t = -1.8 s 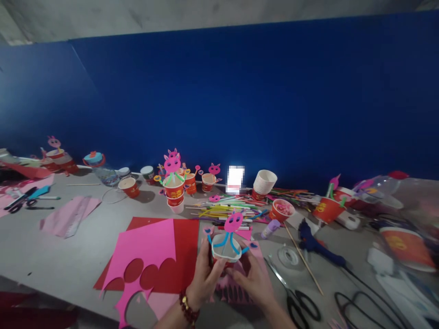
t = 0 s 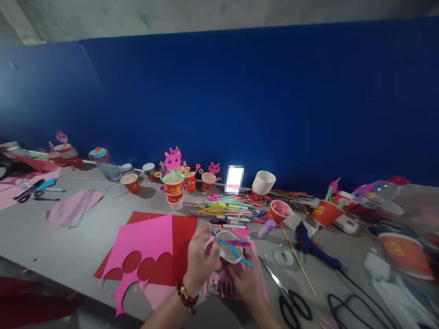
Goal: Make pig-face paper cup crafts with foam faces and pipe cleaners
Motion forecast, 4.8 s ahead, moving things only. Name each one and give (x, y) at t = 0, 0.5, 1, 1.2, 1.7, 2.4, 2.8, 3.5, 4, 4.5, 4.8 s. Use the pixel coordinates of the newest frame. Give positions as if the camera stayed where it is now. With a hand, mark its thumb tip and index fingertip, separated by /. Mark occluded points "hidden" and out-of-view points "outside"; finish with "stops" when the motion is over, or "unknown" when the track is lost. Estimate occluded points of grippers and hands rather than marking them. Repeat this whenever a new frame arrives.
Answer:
red paper cup puppet with pink pig face and blue arms: (230, 249) (230, 249) (230, 250) (229, 250) (229, 248) (226, 248) (224, 247) (215, 241) (210, 237) stops
left hand: (215, 237)/(222, 231) (217, 240)/(223, 232) (221, 253)/(221, 229) (223, 257)/(218, 229) (224, 255)/(218, 229) (221, 249)/(214, 225) (219, 246)/(210, 224) (208, 238)/(202, 221) (202, 236)/(200, 223) stops
right hand: (223, 257)/(227, 248) (225, 257)/(230, 247) (227, 258)/(230, 244) (227, 259)/(228, 243) (230, 261)/(233, 239) (226, 256)/(227, 235) (224, 258)/(229, 235) (258, 248)/(261, 234) (256, 244)/(252, 244) (249, 243)/(246, 243) (246, 244)/(242, 244)

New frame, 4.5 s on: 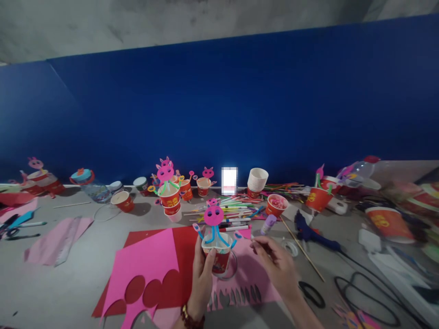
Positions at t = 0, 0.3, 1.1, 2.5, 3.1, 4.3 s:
red paper cup puppet with pink pig face and blue arms: (217, 246) (217, 245) (233, 250) (241, 260) (241, 259) (238, 259)
left hand: (209, 247)/(202, 230) (210, 247)/(202, 229) (229, 263)/(215, 237) (234, 274)/(215, 241) (233, 271)/(214, 241) (232, 276)/(218, 246)
right hand: (255, 243)/(252, 244) (252, 244)/(248, 245) (242, 252)/(237, 248) (249, 244)/(247, 240) (242, 234)/(251, 239) (242, 236)/(244, 235)

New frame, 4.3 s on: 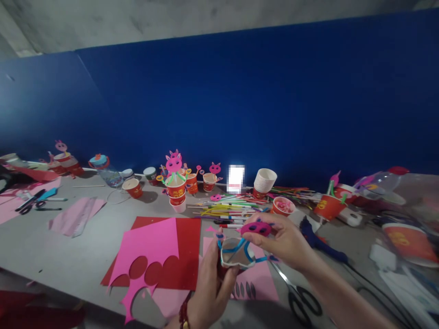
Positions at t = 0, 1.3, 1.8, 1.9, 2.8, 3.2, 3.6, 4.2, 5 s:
right hand: (242, 231)/(244, 231) (244, 228)/(249, 233) (245, 227)/(248, 231) (244, 228)/(247, 232) (241, 231)/(241, 230) (241, 229)/(240, 230) (252, 227)/(244, 213) (242, 274)/(242, 241) (239, 277)/(239, 241)

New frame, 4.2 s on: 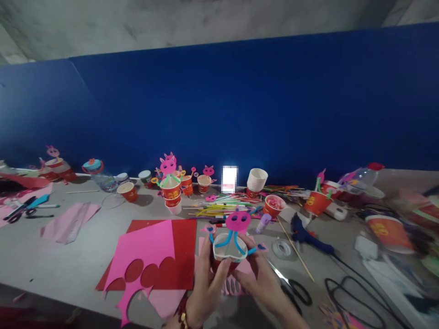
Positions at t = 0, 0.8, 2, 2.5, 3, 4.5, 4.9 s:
red paper cup puppet with pink pig face and blue arms: (229, 249) (231, 255) (236, 265) (234, 257) (231, 255) stops
left hand: (223, 260)/(206, 233) (225, 273)/(205, 238) (218, 262)/(226, 259) (218, 253)/(222, 252) (217, 247)/(220, 247) (218, 268)/(217, 264) (220, 261)/(219, 258)
right hand: (236, 269)/(235, 237) (232, 272)/(232, 238) (245, 286)/(233, 240) (243, 272)/(226, 235) (239, 264)/(225, 234) (239, 273)/(228, 228) (239, 274)/(227, 228)

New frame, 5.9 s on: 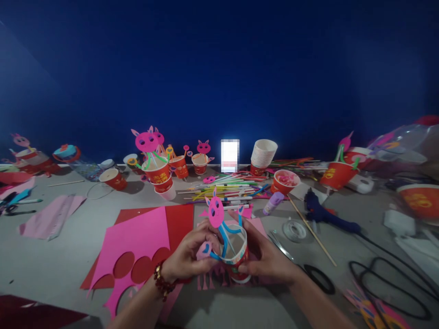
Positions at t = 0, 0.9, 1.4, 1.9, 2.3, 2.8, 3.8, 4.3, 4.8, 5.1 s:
red paper cup puppet with pink pig face and blue arms: (233, 247) (234, 247) (235, 247) (235, 247) (235, 245) (235, 245) (234, 233) (228, 232) (224, 230) (200, 235)
left hand: (221, 261)/(218, 256) (220, 262)/(220, 256) (220, 260)/(223, 251) (218, 260)/(217, 242) (220, 255)/(224, 242) (220, 254)/(220, 246) (223, 253)/(220, 216) (223, 246)/(219, 214) (220, 243)/(221, 217) (187, 234)/(191, 220)
right hand: (241, 273)/(230, 212) (242, 275)/(229, 212) (243, 273)/(230, 212) (243, 273)/(230, 212) (243, 270)/(230, 211) (243, 269)/(231, 211) (229, 253)/(240, 205) (224, 252)/(233, 209) (223, 254)/(225, 215) (231, 220)/(225, 209)

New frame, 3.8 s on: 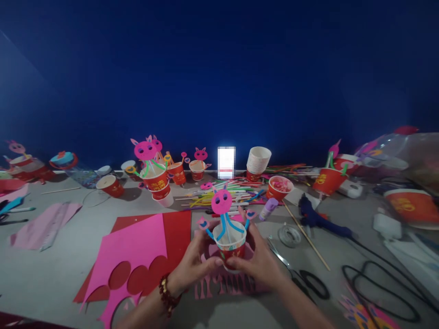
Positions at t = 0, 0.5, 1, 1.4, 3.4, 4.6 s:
red paper cup puppet with pink pig face and blue arms: (230, 239) (224, 238) (221, 236) (197, 242) (192, 236) (191, 239)
red paper cup with orange straw arms: (176, 173) (176, 173) (176, 173) (176, 173) (178, 164) (192, 127)
left hand: (220, 260)/(217, 222) (219, 253)/(216, 220) (216, 250)/(217, 224) (185, 242)/(188, 227) (179, 241)/(183, 226) (177, 242)/(181, 222)
right hand: (225, 259)/(236, 211) (221, 258)/(229, 215) (220, 261)/(221, 221) (227, 226)/(222, 215) (169, 163)/(168, 157) (201, 126)/(195, 129)

